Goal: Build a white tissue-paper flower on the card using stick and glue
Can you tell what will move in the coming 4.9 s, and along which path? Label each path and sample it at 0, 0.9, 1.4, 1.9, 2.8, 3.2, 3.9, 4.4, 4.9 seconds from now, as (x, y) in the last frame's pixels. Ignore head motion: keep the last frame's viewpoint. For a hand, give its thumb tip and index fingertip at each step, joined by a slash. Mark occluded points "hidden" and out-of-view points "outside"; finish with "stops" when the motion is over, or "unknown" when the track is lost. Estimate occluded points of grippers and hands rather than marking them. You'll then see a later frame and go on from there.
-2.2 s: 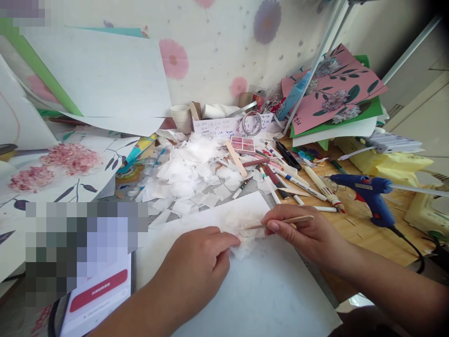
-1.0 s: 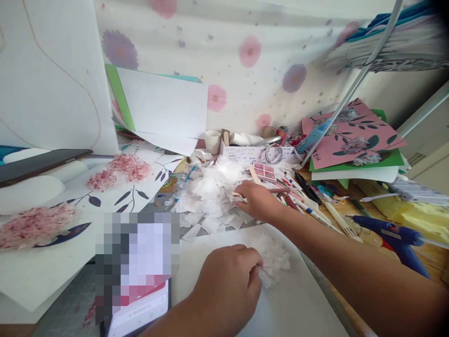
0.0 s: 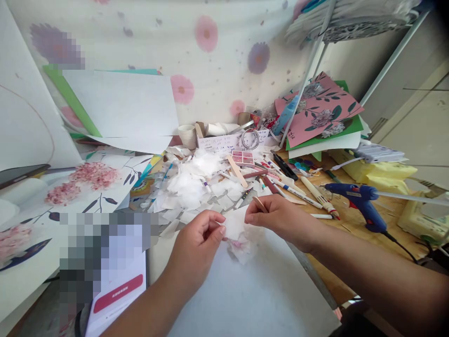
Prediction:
pointed wooden craft stick: (260, 204) (240, 210) (231, 209) (267, 206) (255, 225) (252, 227) (275, 219) (264, 224) (277, 215)
white tissue square: (235, 223) (227, 222) (226, 227) (239, 227) (245, 242) (245, 245) hidden hidden hidden
left hand: (225, 227)/(225, 225) (215, 229)/(218, 219) (224, 234)/(224, 226) (230, 231)/(231, 223) (228, 248)/(241, 250) (229, 251)/(244, 247) (234, 251)/(245, 252) (229, 251)/(242, 254) (233, 263)/(249, 255)
right hand: (247, 219)/(251, 223) (237, 219)/(235, 220) (236, 210)/(235, 215) (252, 222)/(253, 221) (252, 239)/(268, 237) (250, 239)/(267, 238) (258, 222)/(264, 232) (251, 228)/(257, 237) (265, 214)/(269, 226)

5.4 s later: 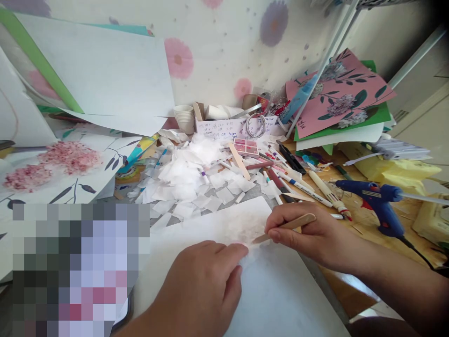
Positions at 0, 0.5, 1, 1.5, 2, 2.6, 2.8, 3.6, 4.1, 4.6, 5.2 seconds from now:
pointed wooden craft stick: (284, 228) (241, 209) (213, 197) (269, 252) (279, 209) (261, 232) (262, 225) (289, 239) (292, 232) (212, 176) (248, 218)
white tissue square: hidden hidden (203, 202) (242, 225) hidden hidden hidden hidden hidden hidden hidden
white tissue square: hidden hidden hidden hidden hidden hidden hidden hidden hidden (207, 182) (231, 224)
left hand: (233, 268)/(247, 256) (235, 280)/(248, 255) (235, 278)/(247, 259) (233, 273)/(246, 265) (231, 269)/(243, 263) (224, 258)/(234, 257) (221, 254)/(233, 249) (231, 264)/(248, 262) (228, 268)/(246, 258) (228, 276)/(240, 266) (230, 268)/(244, 265)
right hand: (269, 230)/(270, 240) (262, 174)/(266, 195) (217, 197)/(216, 203) (257, 238)/(266, 246) (274, 194)/(267, 217) (242, 230)/(257, 242) (245, 222)/(258, 238) (281, 244)/(272, 246) (289, 237)/(280, 239) (212, 179)/(212, 180) (244, 220)/(244, 226)

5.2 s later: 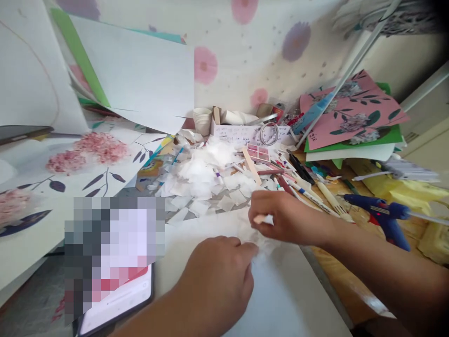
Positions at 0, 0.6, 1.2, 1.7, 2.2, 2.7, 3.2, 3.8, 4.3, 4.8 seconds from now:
pointed wooden craft stick: (264, 219) (313, 202) (280, 223) (282, 217) (283, 223) (321, 229) (300, 225) (289, 235) (288, 220) (298, 222)
left hand: (245, 263)/(257, 263) (244, 259)/(256, 260) (241, 257)/(254, 254) (239, 247)/(250, 242) (242, 251)/(254, 249) (245, 256)/(258, 245) (244, 256)/(257, 250) (238, 250)/(247, 252) (240, 254)/(252, 250) (239, 251)/(251, 221)
right hand: (260, 220)/(260, 226) (303, 189)/(287, 207) (268, 223)/(270, 235) (272, 209)/(286, 236) (270, 222)/(275, 240) (308, 223)/(305, 241) (289, 226)/(283, 232) (277, 236)/(269, 240) (277, 220)/(275, 230) (287, 223)/(281, 227)

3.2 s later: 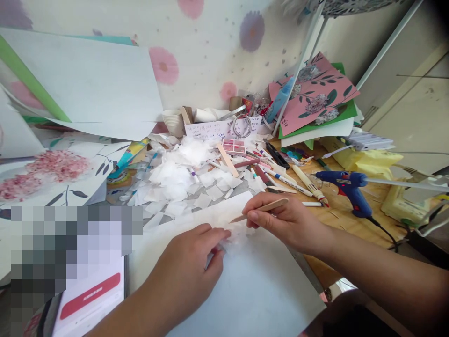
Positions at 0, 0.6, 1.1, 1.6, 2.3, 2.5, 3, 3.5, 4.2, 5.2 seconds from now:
pointed wooden craft stick: (260, 211) (254, 222) (253, 208) (260, 208) (267, 233) (270, 240) (282, 224) (272, 249) (272, 223) (272, 231)
left hand: (217, 250)/(232, 242) (211, 246)/(222, 246) (213, 249)/(227, 242) (213, 246)/(225, 215) (216, 253)/(233, 235) (218, 257)/(236, 234) (216, 264)/(239, 239) (218, 263)/(237, 238) (219, 265)/(239, 250) (220, 259)/(238, 247)
right hand: (249, 214)/(247, 220) (243, 225)/(236, 230) (242, 209)/(243, 220) (250, 211)/(246, 216) (260, 234)/(254, 240) (263, 241)/(254, 245) (270, 227)/(263, 231) (266, 254)/(253, 258) (262, 225)/(256, 227) (262, 237)/(255, 239)

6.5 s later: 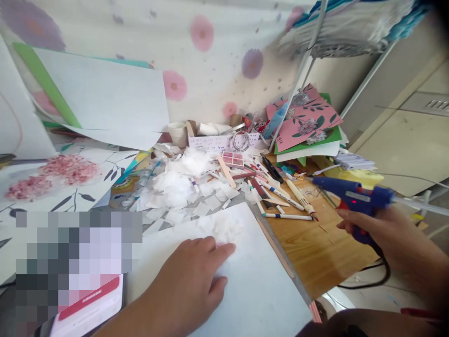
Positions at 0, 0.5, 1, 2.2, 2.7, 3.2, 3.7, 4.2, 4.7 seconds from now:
blue hot glue gun: (358, 198) (271, 248) (269, 247) (277, 249) (281, 248) (279, 251) (278, 254) (314, 228) (347, 203)
left hand: (216, 277)/(235, 252) (219, 278)/(235, 259) (219, 277)/(236, 258) (218, 279)/(236, 260) (218, 278)/(236, 259) (218, 278)/(236, 258) (218, 278)/(236, 259) stops
right hand: (338, 208)/(341, 216) (275, 260)/(271, 262) (278, 258)/(276, 262) (289, 265)/(282, 266) (288, 258)/(284, 261) (289, 262)/(281, 266) (288, 263)/(285, 268) unknown

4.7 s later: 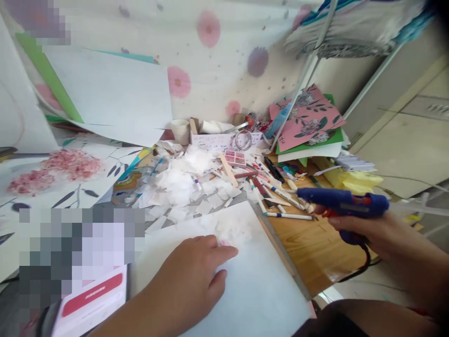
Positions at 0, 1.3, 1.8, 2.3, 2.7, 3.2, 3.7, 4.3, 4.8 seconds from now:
pointed wooden craft stick: (278, 247) hidden (292, 257) (281, 194) (247, 210) (239, 214) (254, 207) (258, 214) (265, 205)
blue hot glue gun: (349, 204) (335, 201) stops
white tissue square: hidden (206, 223) (212, 225) (230, 227) (231, 232) hidden hidden hidden hidden
left hand: (218, 268)/(237, 259) (190, 220)/(200, 214) (199, 224)/(206, 230) (219, 233)/(226, 241) (221, 236)/(227, 241) (229, 238)/(227, 237) (223, 234)/(225, 240) (226, 247)/(233, 252) (226, 249)/(232, 258)

